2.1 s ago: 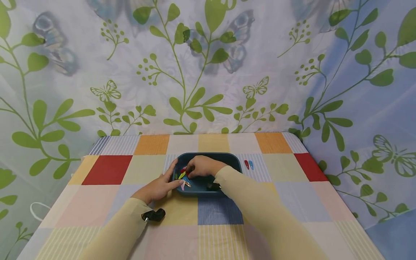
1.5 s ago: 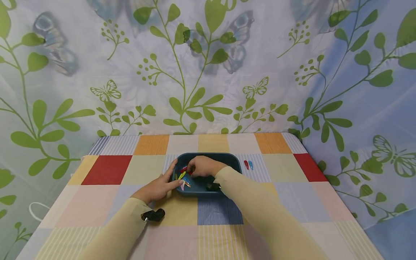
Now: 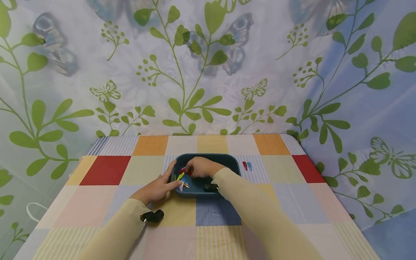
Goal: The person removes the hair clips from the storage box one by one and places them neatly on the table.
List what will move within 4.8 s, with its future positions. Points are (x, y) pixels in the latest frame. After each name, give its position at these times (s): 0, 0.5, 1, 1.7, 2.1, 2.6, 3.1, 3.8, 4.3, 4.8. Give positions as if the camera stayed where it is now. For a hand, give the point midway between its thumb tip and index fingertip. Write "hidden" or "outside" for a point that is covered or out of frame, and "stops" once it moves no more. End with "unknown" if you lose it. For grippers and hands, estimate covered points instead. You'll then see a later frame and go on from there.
red hair clip: hidden (184, 170) (192, 167) (222, 148) (240, 148) (253, 153) (254, 159) (253, 162) stops
right hand: (192, 176) (191, 175) (195, 166) (222, 149) (241, 148) (255, 154) (257, 161) (255, 164) stops

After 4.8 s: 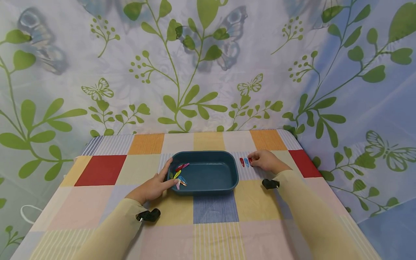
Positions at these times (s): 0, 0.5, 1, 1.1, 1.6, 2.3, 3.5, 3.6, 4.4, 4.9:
right hand: (253, 162) (253, 162) (253, 162) (253, 163) (253, 163) (247, 149) (197, 158) (195, 159) (185, 169) (184, 177)

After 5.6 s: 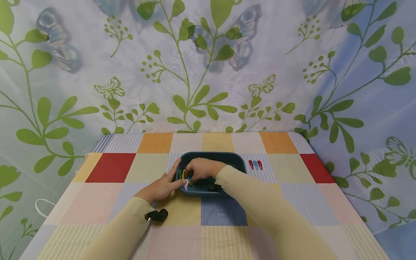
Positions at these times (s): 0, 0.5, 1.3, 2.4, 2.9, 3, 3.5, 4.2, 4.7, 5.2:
light blue hair clip: (188, 179) (189, 178) (190, 177) (192, 173) (200, 162) (203, 159) (226, 146) (254, 147) (263, 156) (264, 161)
right hand: (190, 183) (191, 180) (193, 178) (195, 174) (203, 162) (205, 160) (227, 146) (258, 148) (266, 156) (268, 163)

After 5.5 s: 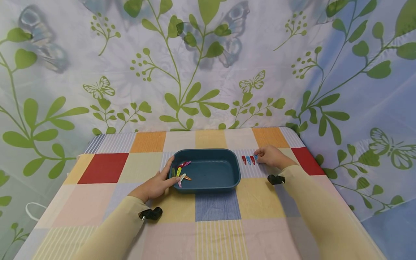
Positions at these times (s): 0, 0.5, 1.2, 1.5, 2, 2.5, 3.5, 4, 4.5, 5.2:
right hand: (259, 159) (258, 159) (259, 159) (260, 159) (259, 160) (257, 149) (208, 153) (195, 158) (189, 164) (187, 174)

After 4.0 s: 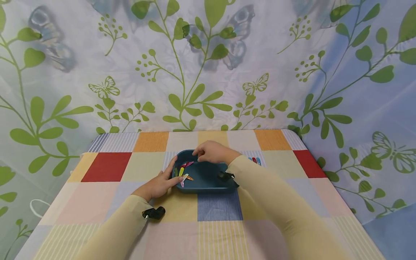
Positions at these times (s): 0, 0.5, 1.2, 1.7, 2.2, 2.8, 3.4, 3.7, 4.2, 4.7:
right hand: (198, 158) (192, 164) (190, 175) (189, 178) (189, 177) stops

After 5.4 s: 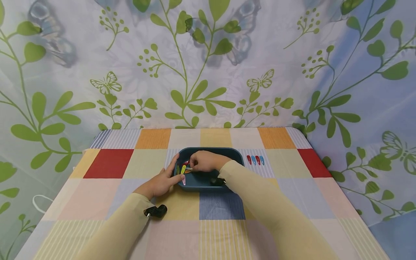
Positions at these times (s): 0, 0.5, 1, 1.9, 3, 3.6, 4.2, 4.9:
white hair clip: (189, 169) (199, 158) (209, 153) (224, 148) (262, 149) (267, 158) stops
right hand: (195, 170) (199, 158) (210, 155) (228, 146) (264, 148) (270, 158) stops

